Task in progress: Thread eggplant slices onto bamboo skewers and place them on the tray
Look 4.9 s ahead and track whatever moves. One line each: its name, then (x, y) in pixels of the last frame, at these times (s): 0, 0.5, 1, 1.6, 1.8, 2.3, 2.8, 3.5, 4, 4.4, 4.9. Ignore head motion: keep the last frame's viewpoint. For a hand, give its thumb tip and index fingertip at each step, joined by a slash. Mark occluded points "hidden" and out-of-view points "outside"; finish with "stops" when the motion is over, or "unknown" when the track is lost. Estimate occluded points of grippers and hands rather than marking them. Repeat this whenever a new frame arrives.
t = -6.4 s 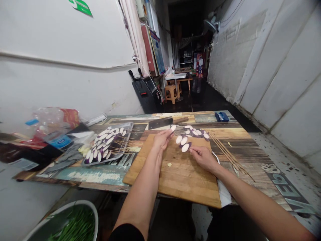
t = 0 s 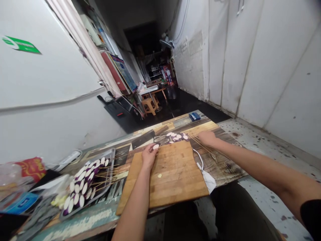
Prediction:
bamboo skewer: hidden (195, 133) (167, 153) (165, 154) (165, 154) (165, 153) (165, 154) (165, 154) (165, 153) (172, 150) (194, 131)
eggplant slice: (156, 147) (155, 147) (149, 144) (148, 143) (148, 143) (148, 143) (148, 144) (149, 144) (152, 142) (165, 146) (191, 123)
left hand: (158, 148)/(156, 144) (156, 146)/(154, 144) (148, 144)/(149, 144) (147, 144)/(149, 143) (147, 144)/(148, 143) (148, 144)/(149, 143) (148, 144)/(148, 143) (149, 144)/(149, 143) (152, 143)/(152, 142) (166, 146)/(166, 144) (176, 139)/(174, 139)

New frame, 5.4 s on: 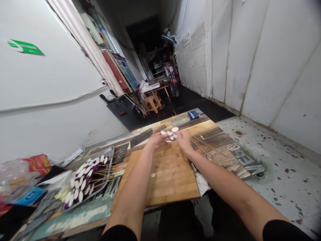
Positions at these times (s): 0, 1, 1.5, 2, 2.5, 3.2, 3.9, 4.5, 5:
bamboo skewer: (180, 137) (164, 153) (163, 153) (163, 154) (164, 154) (164, 154) (164, 153) (171, 144) (183, 134)
eggplant slice: (175, 130) (159, 152) (159, 152) (159, 153) (159, 153) (159, 152) (159, 151) (167, 140) (182, 127)
eggplant slice: hidden (143, 144) (147, 140) (147, 140) (148, 140) (149, 140) (150, 140) (167, 134) (184, 122)
right hand: (178, 133)/(175, 135) (163, 153)/(166, 158) (163, 153)/(163, 158) (162, 153)/(163, 158) (162, 153)/(163, 158) (163, 153)/(164, 159) (162, 153)/(162, 157) (170, 141)/(169, 146) (183, 130)/(179, 131)

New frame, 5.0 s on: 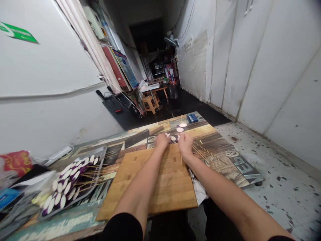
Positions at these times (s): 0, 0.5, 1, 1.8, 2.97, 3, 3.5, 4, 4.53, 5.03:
bamboo skewer: (181, 137) (168, 145) (159, 154) stops
eggplant slice: (180, 130) (164, 141) (155, 153) (155, 153) (154, 156) (155, 156) (155, 156) (155, 157) (155, 155) (156, 154)
eggplant slice: (183, 125) (165, 135) (153, 147) (152, 148) (151, 150) (152, 150) (152, 149) (152, 150) (153, 149) (154, 147)
eggplant slice: (168, 135) (157, 140) (142, 144) (140, 145) (141, 145) (142, 144) (143, 144) (143, 144) (143, 145) (149, 146)
left hand: (170, 138)/(169, 138) (159, 138)/(159, 137) (143, 146)/(141, 141) (141, 145)/(138, 140) (143, 145)/(142, 144) (143, 145)/(142, 143) (142, 144)/(142, 143) (142, 144)/(142, 143) (145, 145)/(144, 144) (150, 145)/(149, 144)
right hand: (182, 134)/(177, 135) (168, 143)/(165, 146) (159, 155)/(162, 160) (159, 156)/(159, 161) (158, 157)/(160, 163) (158, 157)/(160, 163) (158, 156)/(159, 163) (158, 156)/(161, 163) (159, 156)/(162, 163) (159, 155)/(163, 161)

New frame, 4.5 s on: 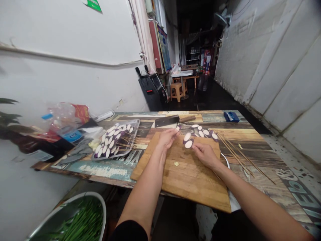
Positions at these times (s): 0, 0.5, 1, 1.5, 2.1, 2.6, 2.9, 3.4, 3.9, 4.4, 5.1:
bamboo skewer: (193, 147) (194, 145) (218, 136) (218, 134) (191, 147) (192, 146) (192, 146) (192, 146) (193, 147) (194, 146) (193, 139)
eggplant slice: (189, 144) (190, 143) (219, 126) (218, 126) (188, 144) (188, 144) (188, 144) (188, 144) (189, 144) (190, 143) (188, 134)
eggplant slice: (188, 137) (189, 135) (223, 121) (223, 122) (186, 138) (187, 137) (187, 137) (188, 137) (188, 138) (189, 136) (189, 126)
eggplant slice: (177, 129) (183, 132) (219, 117) (219, 118) (181, 137) (182, 137) (182, 136) (182, 136) (183, 137) (184, 136) (184, 125)
eggplant slice: hidden hidden hidden hidden (178, 126) (178, 127) (178, 126) (178, 126) (180, 127) (184, 129) (185, 118)
left hand: (178, 130)/(177, 128) (184, 132)/(183, 131) (187, 128)/(187, 126) unknown
right hand: (193, 146)/(194, 153) (194, 145)/(195, 152) (219, 132)/(212, 133) (220, 131)/(212, 131) (193, 147)/(194, 155) (193, 146)/(193, 153) (193, 147)/(192, 153) (193, 147)/(194, 154) (194, 147)/(195, 154) (194, 146)/(196, 153) (196, 143)/(192, 145)

